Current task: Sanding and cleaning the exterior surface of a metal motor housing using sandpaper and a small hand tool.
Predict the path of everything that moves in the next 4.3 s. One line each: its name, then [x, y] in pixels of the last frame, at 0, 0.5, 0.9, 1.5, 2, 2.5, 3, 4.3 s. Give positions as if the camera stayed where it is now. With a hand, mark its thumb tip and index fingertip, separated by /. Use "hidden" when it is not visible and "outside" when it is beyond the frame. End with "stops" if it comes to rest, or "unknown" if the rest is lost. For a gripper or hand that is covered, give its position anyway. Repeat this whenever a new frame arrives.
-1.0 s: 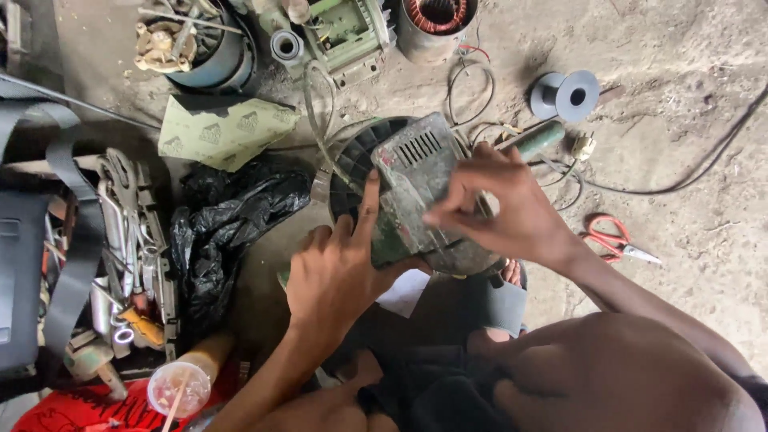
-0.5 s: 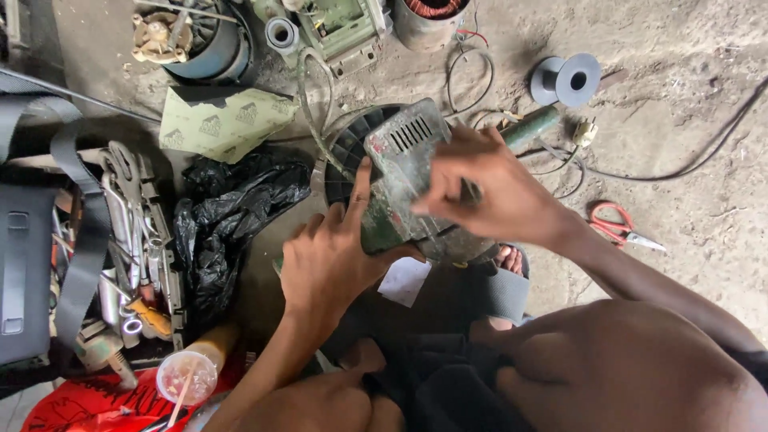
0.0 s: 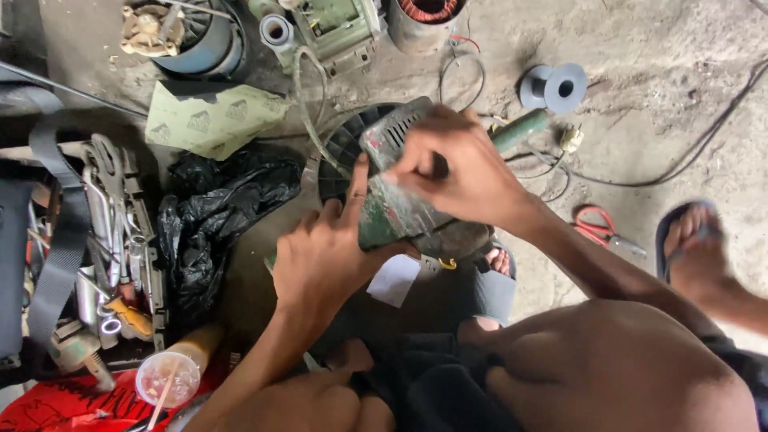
small folded piece of sandpaper: hidden hidden [456, 95] [497, 99] [478, 121] [604, 208] [496, 225] hidden
left hand: [416, 247]/[360, 157] [416, 248]/[356, 157] [411, 247]/[351, 160] [458, 319]/[463, 237] [420, 235]/[396, 151] [410, 230]/[387, 151] [462, 281]/[448, 201] [370, 255]/[308, 222]
right hand: [398, 189]/[417, 190] [415, 200]/[442, 197] [403, 123]/[418, 123] [500, 94]/[506, 86] [485, 126]/[494, 103] [615, 199]/[598, 185] [502, 224]/[512, 208] [507, 100]/[526, 86]

